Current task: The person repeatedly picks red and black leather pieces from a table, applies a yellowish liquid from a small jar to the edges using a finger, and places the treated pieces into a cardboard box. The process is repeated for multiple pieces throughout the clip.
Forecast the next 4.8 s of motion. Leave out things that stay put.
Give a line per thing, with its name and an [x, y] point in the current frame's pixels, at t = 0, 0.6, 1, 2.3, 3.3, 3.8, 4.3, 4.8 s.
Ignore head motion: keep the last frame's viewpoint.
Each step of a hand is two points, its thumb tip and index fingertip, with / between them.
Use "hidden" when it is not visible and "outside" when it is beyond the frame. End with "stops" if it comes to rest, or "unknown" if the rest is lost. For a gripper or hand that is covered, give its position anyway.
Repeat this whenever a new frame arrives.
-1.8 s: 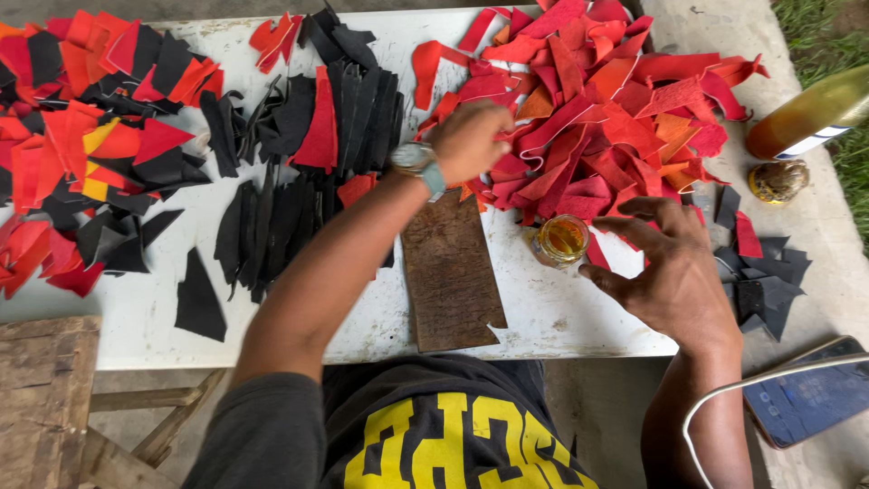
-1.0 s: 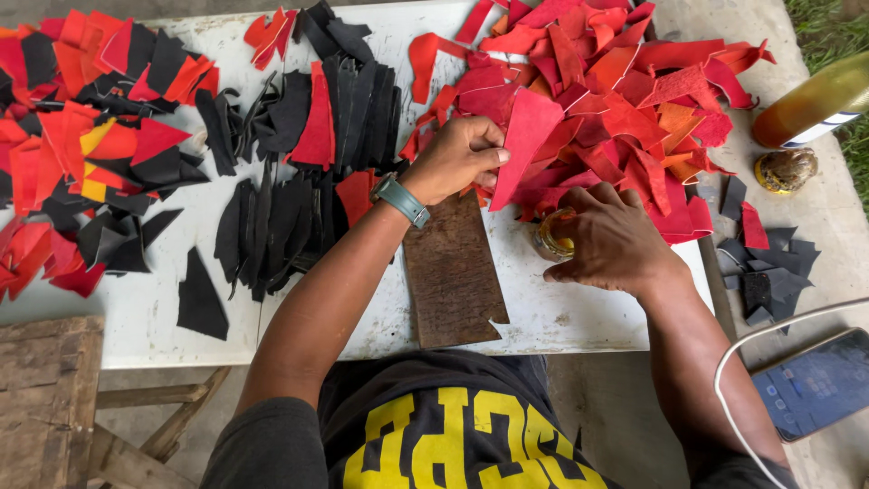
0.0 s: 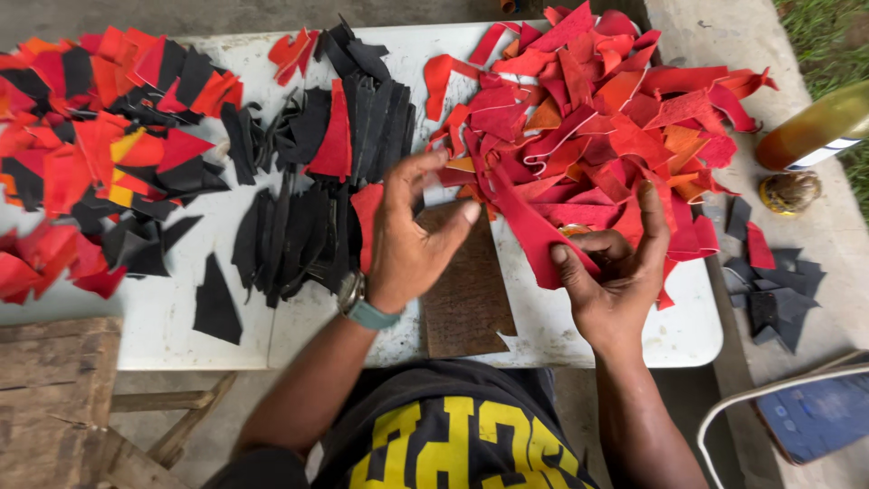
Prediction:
wide tapered red leather piece: [534, 234] [467, 290] [469, 296] [463, 296] [447, 293] [470, 263] stops
left hand: [483, 215]/[457, 170] [472, 262]/[483, 224] [475, 271]/[490, 228] [469, 264]/[487, 226] [448, 284]/[456, 244] [462, 278]/[470, 232] [475, 278]/[480, 222] [465, 272]/[472, 217]
right hand: [552, 251]/[643, 187] [555, 317]/[534, 246] [525, 301]/[530, 223] [492, 302]/[500, 242] [583, 277]/[579, 251] [560, 315]/[568, 241] [522, 338]/[504, 251] [530, 349]/[507, 287]

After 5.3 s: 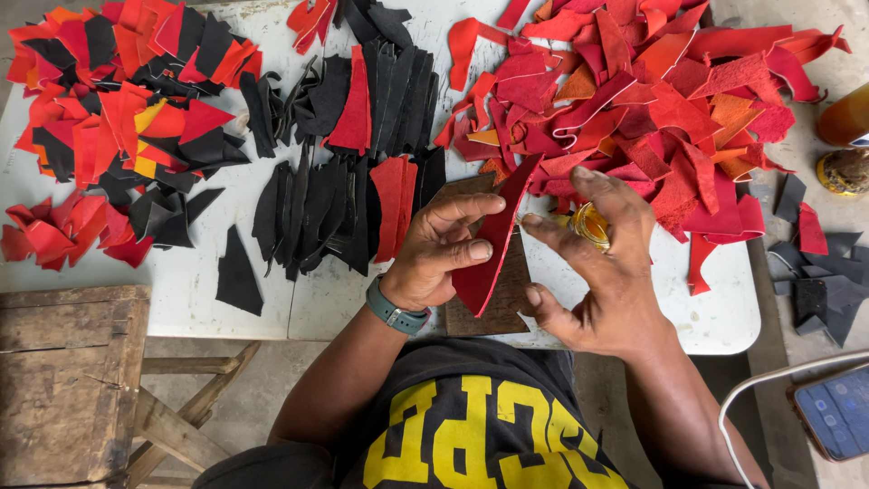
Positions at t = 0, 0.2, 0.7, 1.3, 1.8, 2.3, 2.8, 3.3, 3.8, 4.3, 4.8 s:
wide tapered red leather piece: [492, 242] [491, 238] [489, 225] [499, 214] [495, 214] [475, 193] [467, 178] [488, 210] [486, 233] [488, 266] [439, 208]
left hand: [486, 252]/[499, 206] [486, 248]/[497, 201] [483, 237]/[492, 190] [485, 259]/[505, 170] [485, 255]/[500, 174] [489, 234]/[482, 181] [489, 232]/[471, 166] [479, 239]/[484, 186] [476, 262]/[487, 198] [474, 288]/[493, 230] [438, 210]/[427, 174]
right hand: [523, 291]/[531, 224] [537, 315]/[525, 252] [511, 339]/[502, 275] [504, 308]/[506, 254] [498, 346]/[504, 303] [534, 343]/[522, 249] [510, 327]/[514, 240] [514, 331]/[518, 265] [502, 306]/[511, 241] [551, 256]/[570, 185] [615, 258]/[650, 196]

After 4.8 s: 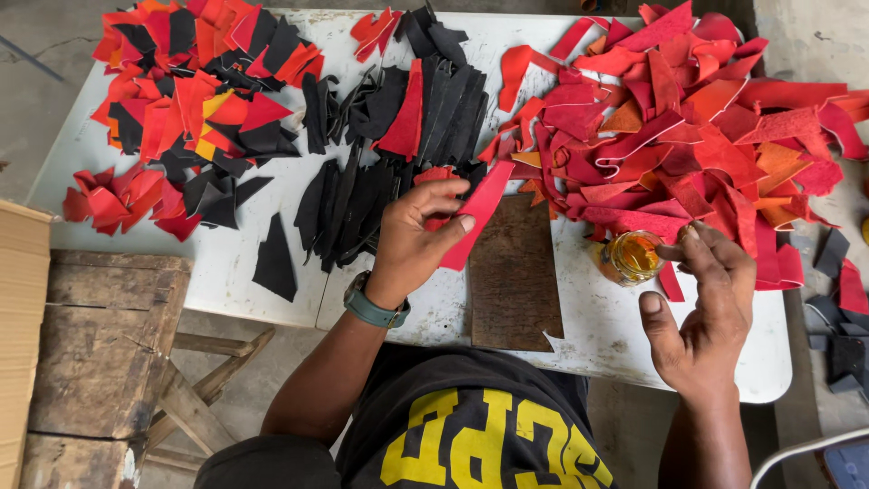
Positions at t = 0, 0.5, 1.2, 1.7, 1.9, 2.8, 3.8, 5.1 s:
wide tapered red leather piece: [472, 220] [503, 256] [441, 218] [424, 213] [437, 232] [456, 257] [403, 196] [421, 198]
left hand: [472, 222]/[465, 186] [499, 249]/[495, 225] [440, 208]/[435, 188] [419, 198]/[416, 185] [434, 216]/[433, 204] [448, 242]/[448, 225] [399, 180]/[391, 168] [533, 160]/[530, 155]
right hand: [645, 290]/[687, 233] [536, 309]/[550, 229] [520, 329]/[540, 233] [530, 291]/[541, 234] [519, 301]/[536, 237] [534, 266]/[562, 209] [535, 316]/[544, 268] [658, 312]/[714, 250]

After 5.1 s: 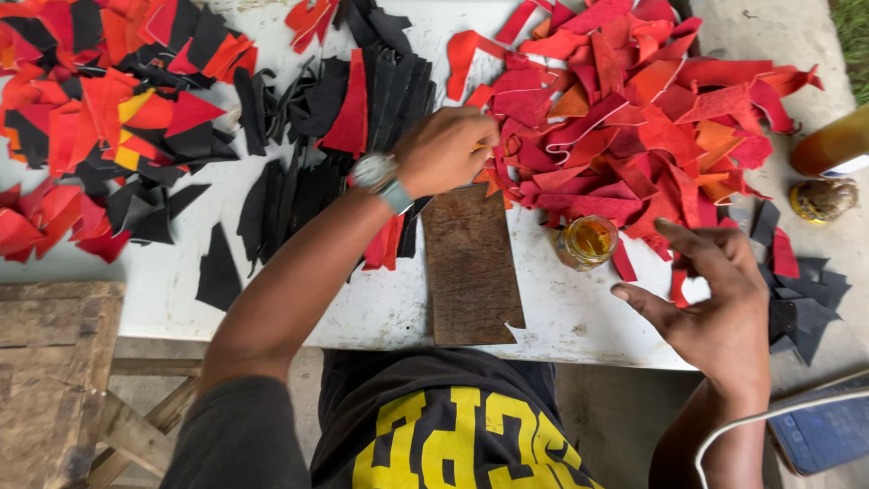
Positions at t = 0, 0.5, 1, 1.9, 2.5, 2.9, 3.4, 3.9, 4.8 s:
narrow pointed red leather strip: hidden hidden [569, 193] [478, 248] [471, 260] [473, 253] [478, 249] [491, 261] [482, 275]
left hand: [487, 149]/[484, 144] [523, 161]/[533, 142] [563, 179]/[555, 170] [493, 228]/[478, 216] [477, 251]/[501, 236] [482, 245]/[499, 212] [489, 243]/[502, 209] [481, 255]/[499, 207] [482, 258]/[506, 215]
right hand: [617, 292]/[664, 228] [591, 284]/[599, 232] [570, 290]/[571, 240] [610, 315]/[616, 259] [603, 306]/[632, 239] [611, 307]/[643, 244] [584, 314]/[608, 253] [564, 319]/[554, 242] [531, 296]/[545, 228]

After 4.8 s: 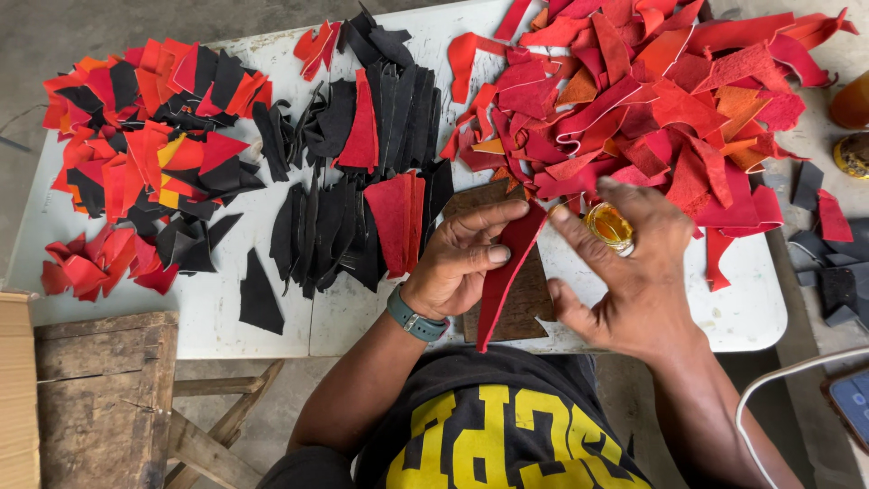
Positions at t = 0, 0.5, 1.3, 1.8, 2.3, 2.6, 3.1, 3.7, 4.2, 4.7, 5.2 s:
narrow pointed red leather strip: [505, 272] [504, 267] [500, 245] [506, 237] [513, 244] [512, 248] [513, 237] [509, 220] [511, 218] [514, 225] [395, 191]
left hand: [503, 255]/[523, 209] [500, 247]/[519, 202] [490, 250]/[494, 206] [492, 256]/[503, 208] [502, 263]/[514, 216] [496, 266]/[510, 222] [494, 270]/[509, 214] [490, 269]/[502, 203] [495, 271]/[506, 195] [489, 280]/[508, 211] [393, 200]/[362, 146]
right hand: [555, 288]/[561, 218] [543, 310]/[540, 254] [620, 255]/[619, 220] [620, 262]/[625, 225] [552, 306]/[535, 243] [553, 286]/[543, 219] [534, 311]/[524, 251] [530, 335]/[519, 280] [533, 327]/[526, 285] [543, 316]/[540, 257] [585, 288]/[594, 241]

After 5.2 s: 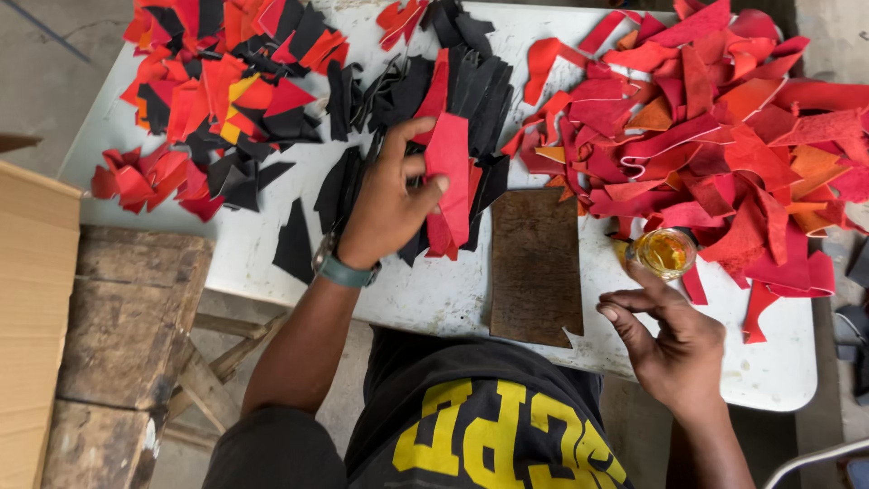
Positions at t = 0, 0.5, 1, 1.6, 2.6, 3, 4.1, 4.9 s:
narrow pointed red leather strip: [448, 174] [426, 150] [400, 105] [429, 102] stops
red leather strip with notched end: hidden hidden hidden hidden [608, 191] [569, 222] [544, 215] [535, 272]
left hand: [442, 182]/[427, 123] [421, 153]/[417, 129] [399, 115]/[389, 105] [408, 98]/[422, 99] [590, 207]/[567, 196] [563, 218]/[541, 213] [533, 227]/[544, 169] [538, 264]/[570, 214]
right hand: [611, 312]/[632, 268] [573, 315]/[574, 286] [562, 313]/[580, 259] [563, 317]/[575, 269] [619, 303]/[633, 254] [621, 306]/[629, 256] [735, 333]/[770, 259] [592, 295]/[616, 220]

